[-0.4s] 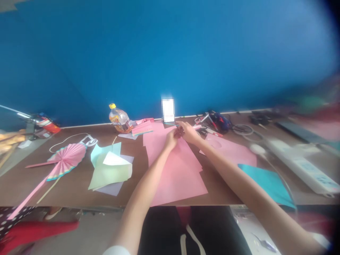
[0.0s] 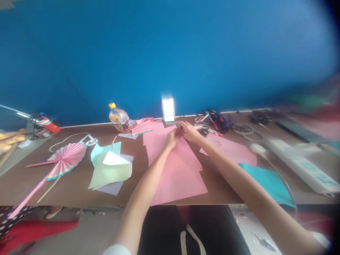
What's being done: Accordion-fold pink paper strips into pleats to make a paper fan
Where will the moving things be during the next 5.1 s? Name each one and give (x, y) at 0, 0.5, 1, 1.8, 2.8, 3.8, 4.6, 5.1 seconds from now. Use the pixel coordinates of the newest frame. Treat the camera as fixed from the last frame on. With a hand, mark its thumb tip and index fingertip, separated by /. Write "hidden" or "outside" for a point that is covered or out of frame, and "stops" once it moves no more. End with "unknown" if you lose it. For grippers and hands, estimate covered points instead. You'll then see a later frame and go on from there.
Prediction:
pink pleated paper strip: (180, 130) (178, 130) (177, 129) (179, 129) (178, 129) (177, 127) (176, 123) (182, 129)
left hand: (181, 133)/(183, 132) (178, 128)/(179, 130) (176, 128)/(179, 129) (176, 128)/(176, 127) (179, 134)/(179, 129) (174, 128)/(173, 127) (167, 130)/(164, 127) (169, 130)/(169, 127)
right hand: (185, 133)/(175, 125) (182, 129)/(175, 124) (182, 127)/(176, 123) (186, 125)/(181, 119) (179, 131)/(177, 124) (187, 121)/(182, 118) (215, 118)/(217, 113) (192, 122)/(190, 123)

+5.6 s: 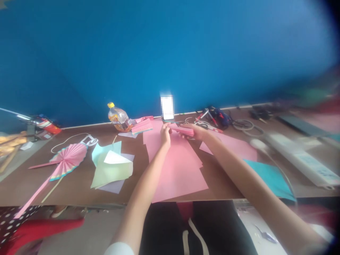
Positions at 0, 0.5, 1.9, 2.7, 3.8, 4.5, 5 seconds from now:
pink pleated paper strip: (181, 130) (181, 133) (180, 132) (182, 128) (182, 128) (181, 121) (179, 120)
pink pleated paper with teal edge: (142, 127) (142, 127) (142, 127) hidden (153, 121) (172, 129) (177, 133)
right hand: (181, 125)/(179, 132) (179, 129)/(178, 134) (179, 129)/(178, 133) (182, 126)/(181, 128) (182, 126)/(181, 128) stops

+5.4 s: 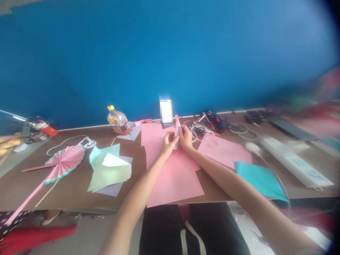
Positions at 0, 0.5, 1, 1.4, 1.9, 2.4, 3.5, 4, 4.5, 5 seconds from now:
pink pleated paper strip: (177, 124) (178, 126) (177, 125) (180, 129) (179, 130) (176, 131) (175, 132) stops
pink pleated paper with teal edge: (176, 135) (168, 135) (166, 132) (169, 132) (167, 131) (167, 131) (168, 133) stops
left hand: (178, 137)/(176, 134) (169, 132)/(170, 133) (167, 132)/(168, 132) (171, 133)/(172, 131) (167, 131)/(173, 131) (167, 132)/(171, 130) (174, 135)/(173, 131) stops
right hand: (181, 129)/(178, 128) (181, 128)/(178, 128) (181, 127)/(178, 127) (182, 131)/(180, 132) (181, 133)/(179, 131) (176, 136)/(175, 130) (177, 136)/(176, 131) stops

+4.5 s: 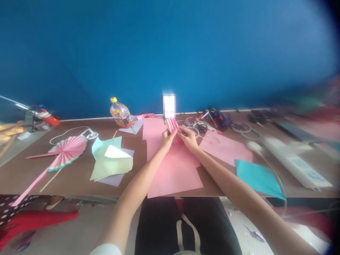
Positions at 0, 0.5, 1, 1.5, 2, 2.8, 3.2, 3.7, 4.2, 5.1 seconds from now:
left hand: (177, 130)/(177, 128) (175, 129)/(175, 128) (176, 129)/(176, 128) (173, 127)/(174, 128) (172, 128)/(175, 129) (162, 124)/(171, 132) (172, 127)/(173, 128) (171, 126)/(171, 125) (170, 126)/(174, 130) (173, 127)/(175, 127)

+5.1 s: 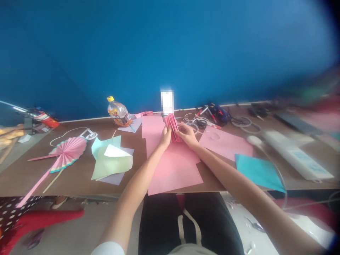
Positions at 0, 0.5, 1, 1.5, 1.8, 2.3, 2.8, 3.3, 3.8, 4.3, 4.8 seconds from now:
pink pleated paper strip: (175, 126) (175, 126) (174, 127) (176, 128) (176, 130) (177, 128) (180, 124) (196, 119) (176, 125) (179, 124) (178, 123)
pink pleated paper with teal edge: (169, 125) (160, 122) (164, 123) (167, 124) (167, 124) (167, 124) (164, 123) (161, 124) (165, 129) (170, 129) (170, 129)
left hand: (171, 124)/(174, 124) (164, 122)/(165, 128) (166, 122)/(169, 127) (173, 124)/(173, 127) (174, 125)/(174, 127) (172, 125)/(172, 130) (163, 122)/(168, 128) (163, 122)/(167, 127) (165, 122)/(169, 123) (168, 125)/(170, 125) (173, 126)/(171, 122)
right hand: (176, 131)/(176, 126) (177, 130)/(177, 125) (176, 131)/(175, 127) (176, 130)/(173, 129) (177, 129)/(172, 128) (179, 127)/(177, 131) (183, 124)/(183, 127) (195, 117)/(196, 121) (178, 127)/(178, 132) (180, 126)/(179, 130) (179, 126)/(179, 128)

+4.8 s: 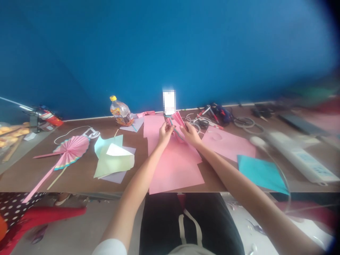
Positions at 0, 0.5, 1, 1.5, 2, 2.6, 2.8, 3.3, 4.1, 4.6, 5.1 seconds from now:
pink pleated paper strip: (180, 123) (179, 124) (179, 124) (181, 122) (178, 124) (177, 124) (177, 124) (178, 125) (176, 131) (177, 131) (178, 134)
pink pleated paper with teal edge: (172, 128) (172, 125) (172, 125) (170, 125) (171, 124) (171, 124) (171, 125) (172, 124) (163, 124) (165, 127) (168, 128)
left hand: (175, 125)/(173, 122) (176, 126)/(176, 124) (177, 127)/(177, 125) (176, 126)/(176, 125) (176, 126)/(177, 124) (176, 126)/(177, 124) (177, 126)/(178, 124) (176, 127)/(177, 127) (167, 123)/(168, 126) (170, 124)/(170, 126) (162, 122)/(167, 123)
right hand: (181, 126)/(181, 128) (180, 128)/(180, 129) (180, 129)/(181, 132) (182, 126)/(182, 130) (181, 128)/(182, 133) (180, 128)/(182, 133) (181, 128)/(183, 133) (178, 130)/(176, 133) (175, 136)/(175, 127) (179, 132)/(176, 129) (175, 133)/(173, 134)

